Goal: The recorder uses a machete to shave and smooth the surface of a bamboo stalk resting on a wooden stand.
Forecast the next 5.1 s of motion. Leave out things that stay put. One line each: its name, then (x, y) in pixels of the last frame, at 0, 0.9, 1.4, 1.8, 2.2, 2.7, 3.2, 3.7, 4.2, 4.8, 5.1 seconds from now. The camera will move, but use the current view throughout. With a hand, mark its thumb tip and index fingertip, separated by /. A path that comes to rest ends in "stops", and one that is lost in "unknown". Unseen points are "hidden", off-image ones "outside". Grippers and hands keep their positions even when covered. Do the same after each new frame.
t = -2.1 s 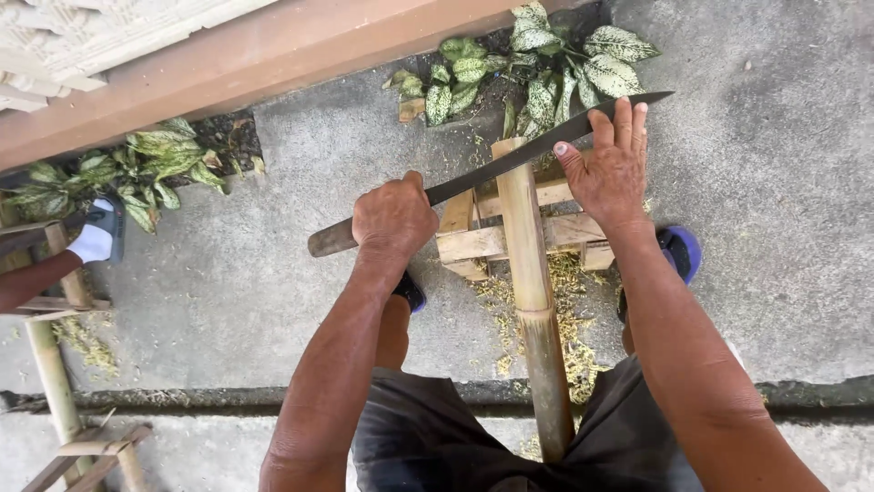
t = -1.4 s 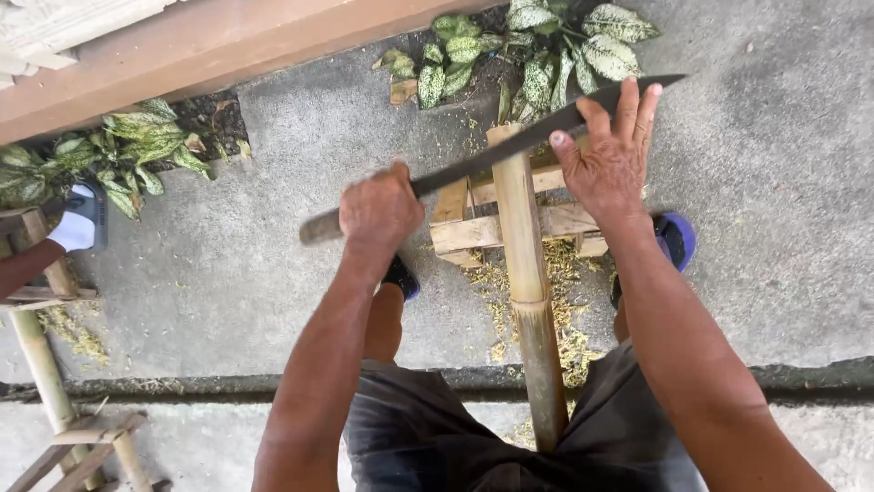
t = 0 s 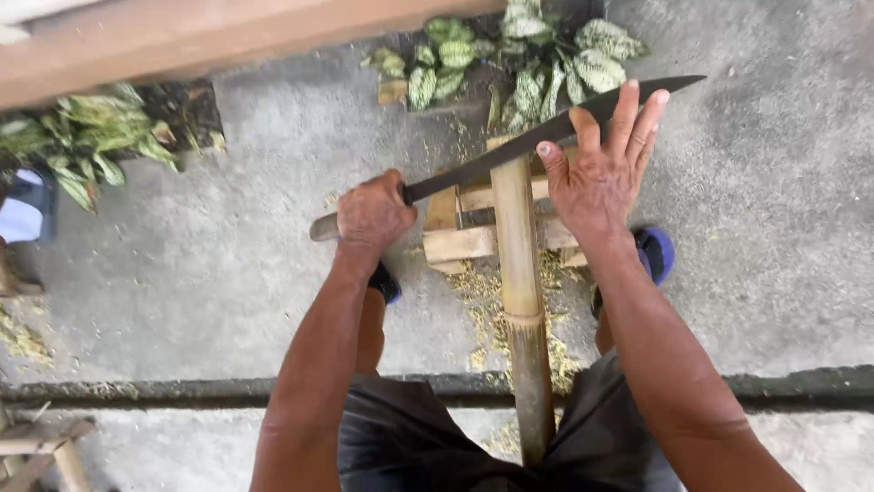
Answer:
machete with wooden handle: (503, 154) (483, 213) (495, 180) (499, 173) (476, 207) (471, 173) (470, 172) (472, 176) (478, 170) (481, 172) (490, 173)
left hand: (406, 208)/(399, 197) (400, 224)/(393, 229) (405, 214)/(400, 206) (413, 230)/(404, 220) (398, 235)/(392, 231) (407, 200)/(402, 198) (404, 194)/(399, 191) (405, 201)/(400, 193) (411, 202)/(406, 195) (416, 194)/(411, 197) (415, 205)/(408, 204)
right hand: (541, 154)/(573, 127) (552, 183)/(584, 153) (552, 163)/(585, 133) (542, 149)/(570, 121) (554, 177)/(580, 153) (554, 153)/(583, 126) (560, 149)/(587, 122) (560, 144)/(588, 114) (563, 143)/(591, 117) (571, 142)/(592, 121) (563, 146)/(594, 113)

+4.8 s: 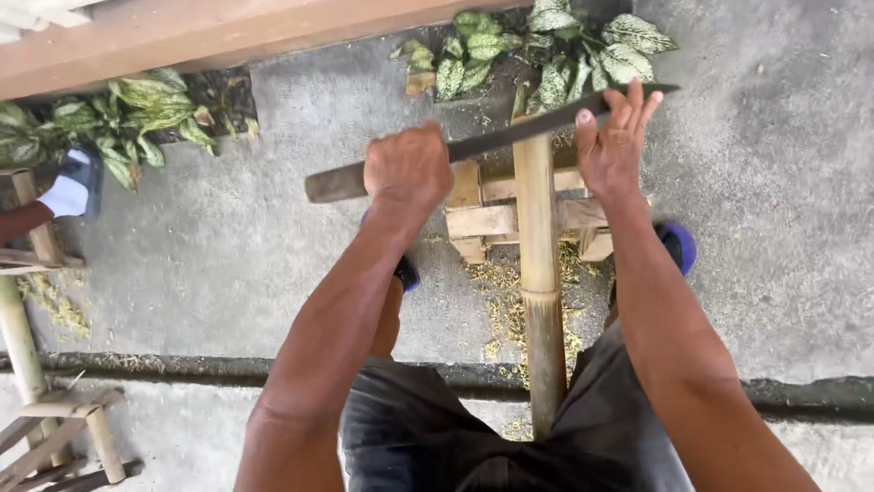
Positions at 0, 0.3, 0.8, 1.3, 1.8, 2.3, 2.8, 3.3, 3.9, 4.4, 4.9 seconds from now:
machete with wooden handle: (492, 141) (500, 141) (517, 129) (501, 141) (501, 130) (490, 190) (500, 131) (409, 218) (482, 213) (499, 160) (510, 167)
left hand: (427, 158)/(421, 161) (425, 169)/(419, 169) (426, 191)/(416, 184) (452, 172)/(435, 179) (472, 159)/(440, 171) (467, 196)/(438, 205) (469, 164)/(444, 174) (419, 265)/(429, 284) (459, 274)/(450, 287) (465, 180)/(438, 186) (471, 185)/(441, 187)
right hand: (582, 114)/(605, 96) (573, 116)/(607, 86) (569, 114)/(609, 80) (600, 115)/(611, 101) (582, 111)/(596, 90) (586, 145)/(599, 119) (586, 106)/(606, 72) (532, 130)/(571, 80) (559, 248)/(598, 229) (521, 299)/(550, 273) (516, 298)/(547, 270)

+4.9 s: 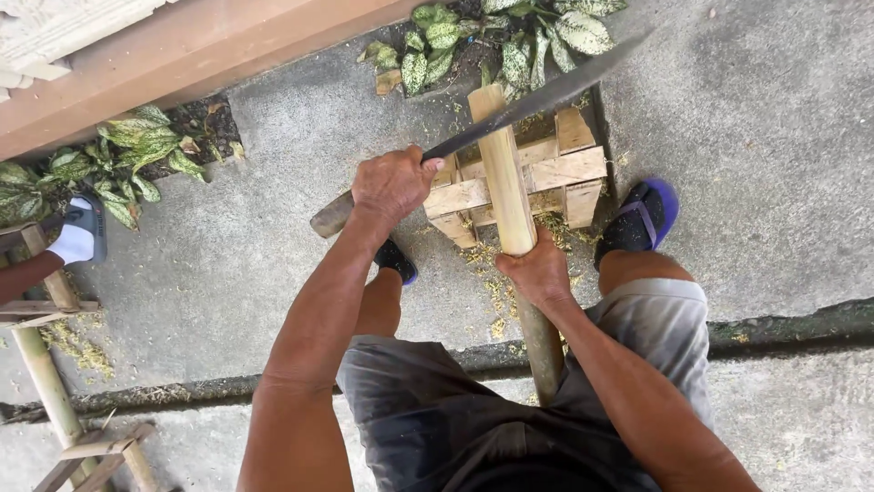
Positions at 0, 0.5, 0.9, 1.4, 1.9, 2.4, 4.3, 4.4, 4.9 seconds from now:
machete with wooden handle: (472, 133) (461, 128) (453, 118) (485, 164) (460, 133) (438, 105) (477, 110) (477, 135) (479, 141)
bamboo stalk: (519, 249) (518, 254) (516, 245) (523, 241) (526, 235) (527, 236) (551, 243) stops
left hand: (437, 154)/(411, 164) (434, 146)/(407, 156) (441, 152)/(413, 162) (452, 178)/(428, 190) (447, 158)/(426, 169) (429, 125)/(405, 138) (451, 144)/(428, 163) (453, 163)/(431, 182) (457, 171)/(434, 185)
right hand: (499, 261)/(527, 233) (504, 258)/(538, 227) (503, 256)/(535, 226) (503, 253)/(536, 232) (505, 253)/(536, 227) (507, 252)/(539, 225) (541, 79)/(549, 47) (545, 100)/(552, 67) (551, 101)/(565, 72)

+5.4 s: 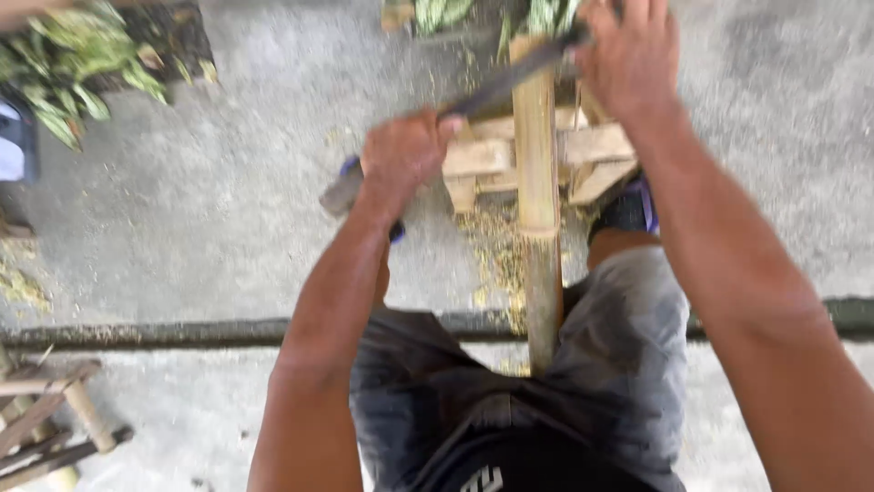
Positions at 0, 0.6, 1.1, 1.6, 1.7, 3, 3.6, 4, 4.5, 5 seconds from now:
machete with wooden handle: (486, 93) (461, 223) (368, 315) (375, 305) (386, 317) (432, 252) (423, 269) (422, 291) (434, 315) (435, 315)
bamboo stalk: (538, 213) (538, 213) (538, 213) (538, 213) (538, 213) (541, 215) (542, 206) (542, 188) (563, 184) (564, 193)
left hand: (461, 127)/(430, 141) (440, 270)/(422, 280) (400, 345)/(404, 353) (403, 330)/(405, 336) (410, 333)/(412, 337) (459, 275)/(451, 278) (448, 278)/(448, 288) (445, 299)/(448, 302) (453, 319)/(456, 319) (463, 335)/(463, 332)
right hand: (571, 61)/(586, 38) (562, 227)/(598, 188) (515, 68)/(533, 12) (528, 183)/(551, 133) (526, 248)/(553, 204) (497, 267)/(550, 239) (497, 262)/(544, 229) (504, 266)/(550, 233) (515, 280)/(558, 250) (515, 292)/(559, 269)

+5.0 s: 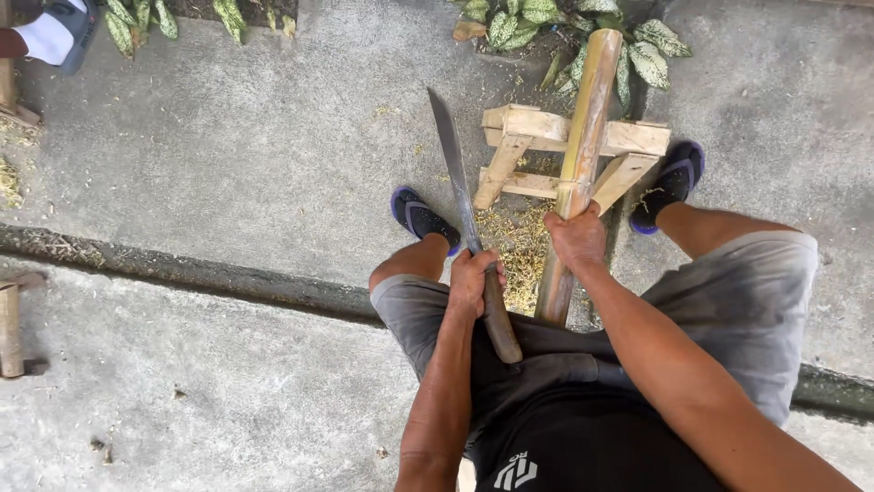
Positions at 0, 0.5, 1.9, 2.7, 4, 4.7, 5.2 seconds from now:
machete with wooden handle: (471, 232) (520, 264) (546, 20) (544, 64) (549, 51) (542, 140) (550, 63)
bamboo stalk: (578, 178) (553, 175) stops
left hand: (495, 252)/(491, 255) (501, 294)/(498, 318) (521, 23)/(483, 44) (527, 60)/(484, 73) (532, 50)/(492, 58) (527, 139)/(488, 152) (531, 62)/(487, 81)
right hand: (549, 218)/(584, 211) (604, 139)/(584, 151) (617, 33)/(631, 26) (610, 83)/(632, 77) (619, 74)/(643, 63) (604, 151)/(636, 144) (613, 76)/(638, 77)

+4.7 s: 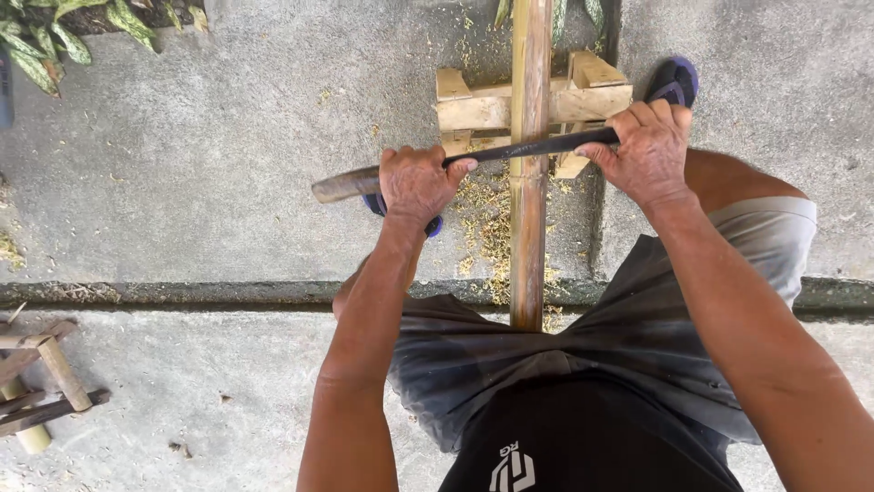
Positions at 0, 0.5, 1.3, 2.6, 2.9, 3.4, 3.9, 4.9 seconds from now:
machete with wooden handle: (497, 153) (492, 53) (489, 163) (478, 124) (482, 158) (483, 185) (485, 179) (488, 163)
left hand: (476, 163)/(438, 178) (463, 66)/(419, 93) (462, 162)/(424, 176) (452, 139)/(417, 151) (449, 177)/(418, 185) (451, 186)/(421, 192) (448, 183)/(422, 188) (452, 178)/(426, 189)
right hand: (575, 154)/(614, 135) (576, 52)/(610, 42) (563, 151)/(597, 133) (552, 112)/(577, 80) (549, 157)/(580, 129) (549, 181)/(571, 149) (542, 164)/(566, 130) (549, 158)/(582, 140)

